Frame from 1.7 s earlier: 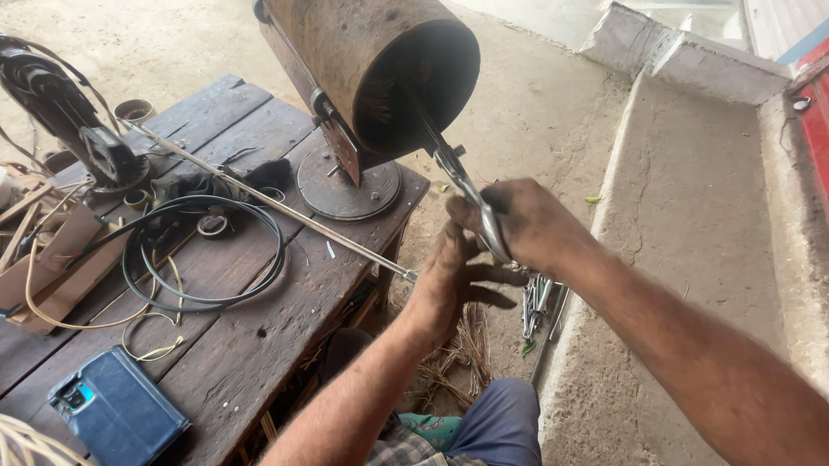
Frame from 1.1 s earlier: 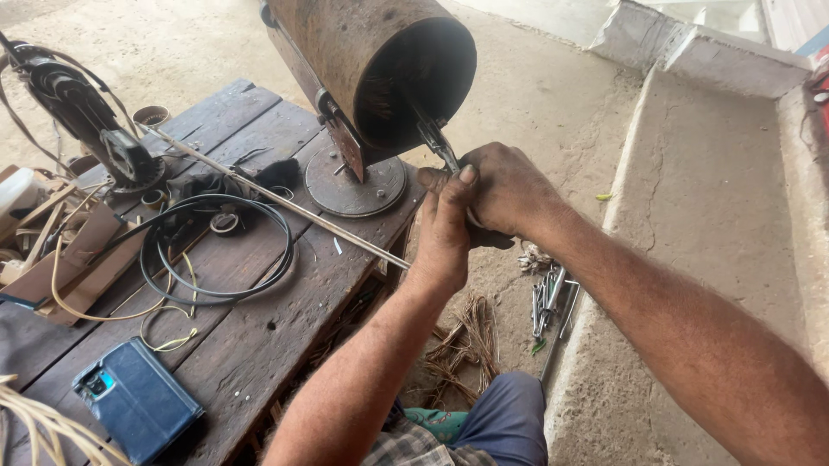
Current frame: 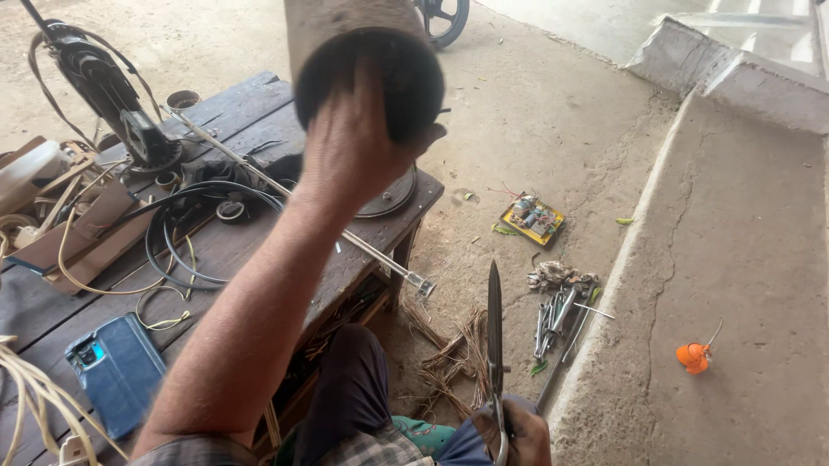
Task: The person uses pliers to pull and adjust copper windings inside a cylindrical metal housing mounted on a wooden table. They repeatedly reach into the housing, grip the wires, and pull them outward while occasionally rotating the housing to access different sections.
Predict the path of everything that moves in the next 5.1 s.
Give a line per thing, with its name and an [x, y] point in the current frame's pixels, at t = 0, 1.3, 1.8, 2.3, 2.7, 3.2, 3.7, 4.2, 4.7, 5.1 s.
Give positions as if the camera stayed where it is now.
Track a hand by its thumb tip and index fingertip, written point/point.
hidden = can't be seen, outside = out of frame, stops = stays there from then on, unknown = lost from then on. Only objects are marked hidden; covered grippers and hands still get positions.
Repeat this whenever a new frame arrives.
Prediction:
large metal shears: [496, 375] [452, 372] [452, 359] [395, 274] [382, 234] [407, 221] [399, 207] [394, 184] [384, 166] [388, 170]
rusty cylindrical metal housing: [363, 58] hidden [348, 77] [333, 83] [319, 89] stops
right hand: [478, 417]/[490, 415] [436, 405]/[442, 402] [438, 394]/[439, 395] [414, 331]/[388, 330] [429, 267]/[392, 299] [458, 251]/[427, 289] [431, 247]/[410, 272] [391, 215]/[414, 250] [356, 176]/[398, 222] [374, 196]/[420, 228]

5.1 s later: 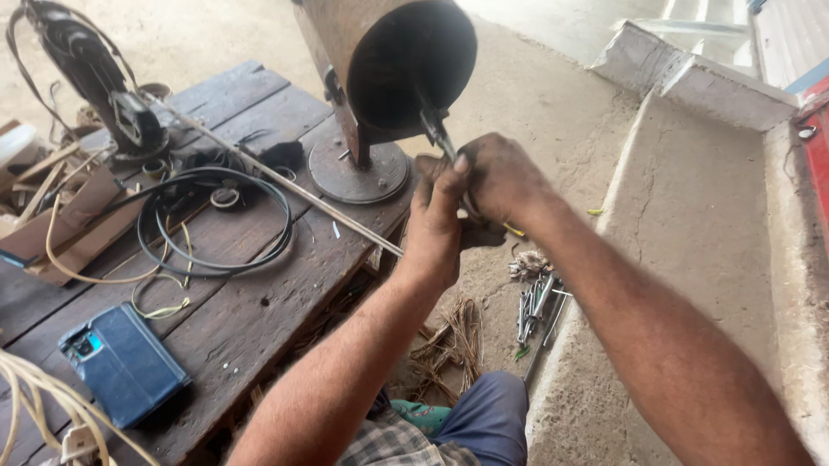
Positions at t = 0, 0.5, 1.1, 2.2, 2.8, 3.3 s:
large metal shears: [440, 137] [440, 140] [489, 245] [403, 24] [405, 9] [415, 26]
rusty cylindrical metal housing: [391, 49] [391, 49] [391, 49] [331, 36] [335, 34] [339, 42]
left hand: [464, 168]/[456, 172] [469, 177]/[448, 178] [496, 270]/[475, 244] [358, 105]/[352, 52] [348, 92]/[354, 62] [339, 117]/[352, 94]
right hand: [428, 163]/[466, 198] [434, 162]/[453, 206] [483, 289]/[485, 285] [394, 77]/[416, 67] [399, 72]/[416, 61] [402, 76]/[427, 75]

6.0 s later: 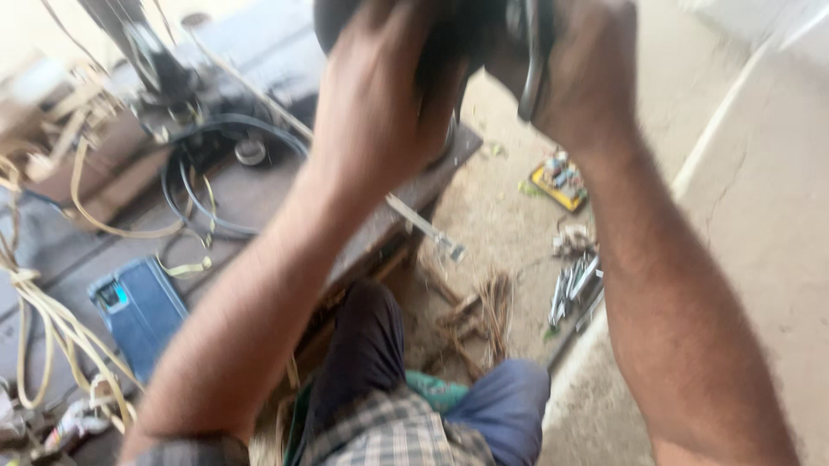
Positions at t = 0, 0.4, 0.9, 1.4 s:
large metal shears: hidden outside [561, 92] [541, 239]

